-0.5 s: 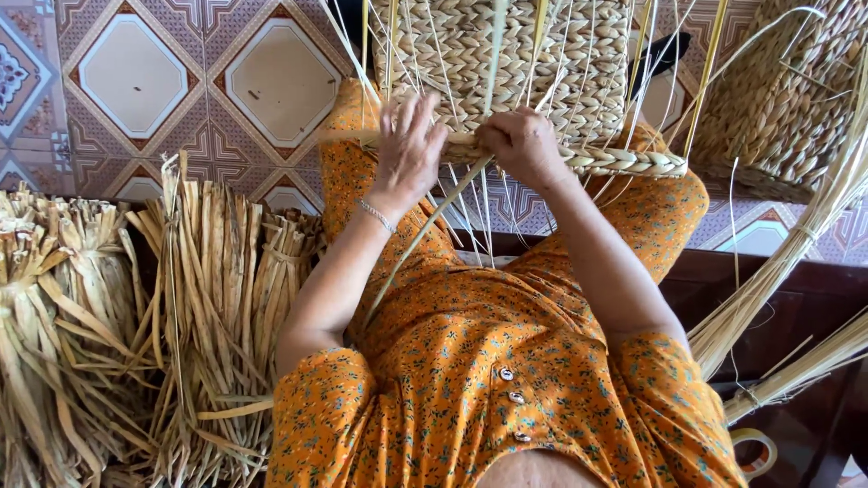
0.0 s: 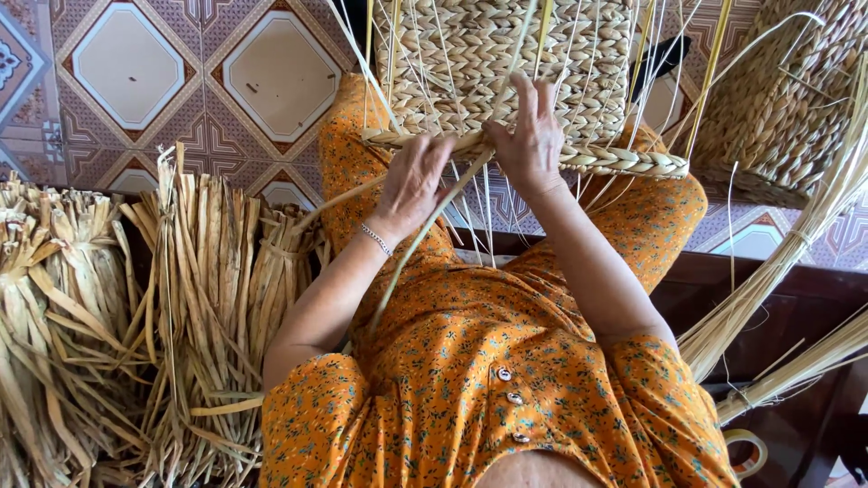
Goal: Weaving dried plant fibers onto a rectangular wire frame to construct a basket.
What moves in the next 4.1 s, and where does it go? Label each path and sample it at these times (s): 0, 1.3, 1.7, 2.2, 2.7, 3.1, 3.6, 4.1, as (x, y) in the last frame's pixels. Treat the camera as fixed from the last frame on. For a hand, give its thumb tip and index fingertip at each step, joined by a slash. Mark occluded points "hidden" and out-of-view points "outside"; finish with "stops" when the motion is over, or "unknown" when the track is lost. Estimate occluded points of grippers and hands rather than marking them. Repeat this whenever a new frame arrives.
woven basket on wire frame: (502, 75) (513, 83) (490, 98) (473, 86) (478, 96) (491, 87) (498, 87) (504, 85)
long pale dried fiber strand: (423, 233) (434, 184) (415, 212) (399, 234) (402, 233) (428, 211) (419, 221) (311, 92)
greenish dried fiber strand: (515, 61) (324, 156) (319, 166) (357, 152) (413, 156) (336, 130) (334, 145) (322, 167)
tan dried fiber strand: hidden hidden hidden hidden (243, 226) (317, 195) (310, 189) (302, 196)
left hand: (440, 167)/(448, 142) (437, 137)/(430, 119) (407, 147)/(398, 141) (263, 227)/(255, 226) (342, 144)/(337, 145) (477, 147)/(468, 146) (465, 161)/(464, 145) (447, 136)/(445, 129)
right hand: (487, 118)/(510, 87) (474, 137)/(473, 137) (475, 137)/(478, 130) (477, 138)/(487, 134) (477, 143)/(484, 137) (480, 155)/(484, 151) (480, 131)/(486, 124) (459, 147)/(460, 140)

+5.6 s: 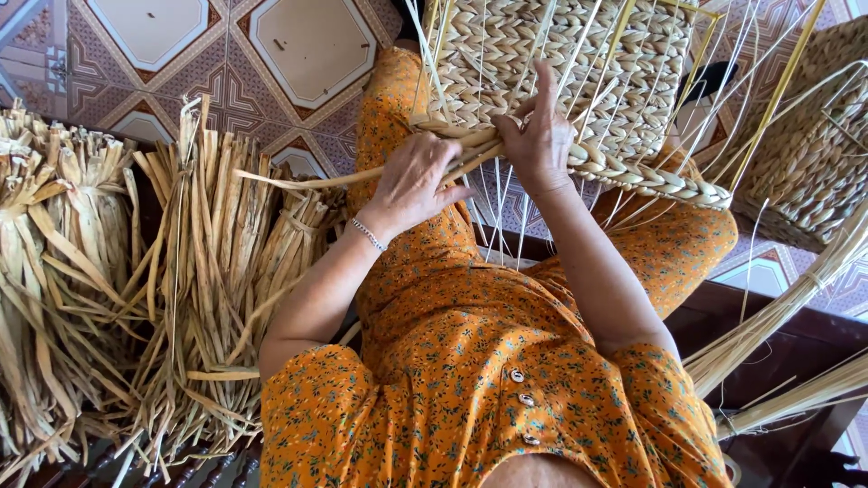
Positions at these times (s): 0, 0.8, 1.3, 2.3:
long pale dried fiber strand: (468, 165) (425, 39) (358, 44) (377, 144)
greenish dried fiber strand: hidden (460, 43) (407, 46) hidden
tan dried fiber strand: (325, 182) (321, 216) (319, 244) (285, 159)
left hand: (461, 179)/(449, 157) (471, 114)/(472, 116) (486, 139)/(486, 147) (444, 129)/(444, 124)
right hand: (499, 114)/(526, 84) (496, 136)/(497, 131) (491, 120)/(492, 114) (477, 110)/(480, 108)

